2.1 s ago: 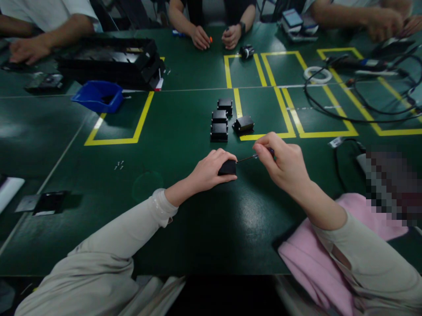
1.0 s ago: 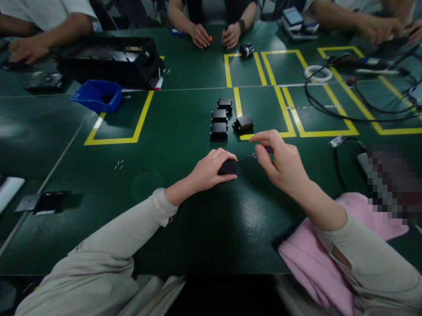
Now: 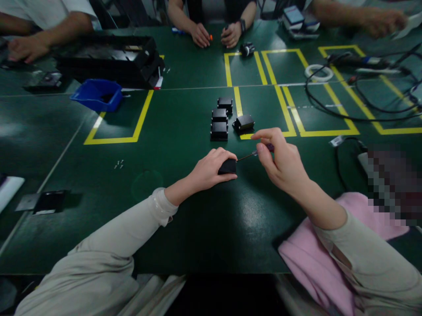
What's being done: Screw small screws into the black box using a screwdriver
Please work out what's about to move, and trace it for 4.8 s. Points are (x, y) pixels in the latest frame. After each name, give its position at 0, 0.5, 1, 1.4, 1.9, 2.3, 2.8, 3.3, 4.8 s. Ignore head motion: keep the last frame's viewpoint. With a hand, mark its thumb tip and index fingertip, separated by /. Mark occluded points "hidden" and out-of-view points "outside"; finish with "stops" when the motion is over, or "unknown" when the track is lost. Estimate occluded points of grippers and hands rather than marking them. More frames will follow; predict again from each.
right hand: (258, 146)/(251, 141) (254, 147)/(253, 150) (260, 145)/(251, 142) (257, 146)/(251, 144) (257, 144)/(254, 149) (259, 142)/(255, 149) (260, 145)/(252, 144) (259, 145)/(253, 142) (255, 145)/(254, 147)

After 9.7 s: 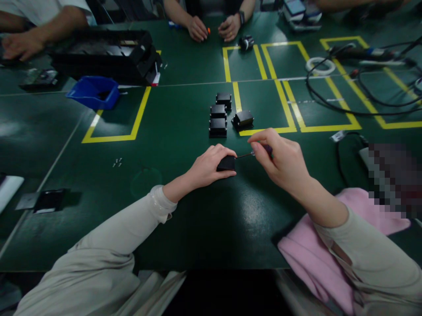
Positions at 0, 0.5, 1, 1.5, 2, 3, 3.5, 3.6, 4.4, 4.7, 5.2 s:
right hand: (252, 144)/(249, 144) (254, 143)/(250, 138) (253, 144)/(251, 143) (256, 144)/(250, 134) (250, 145)/(251, 145) (254, 144)/(249, 140) (253, 144)/(250, 142) (254, 144)/(249, 140) (252, 145)/(249, 143) (252, 145)/(249, 144) (253, 145)/(247, 140)

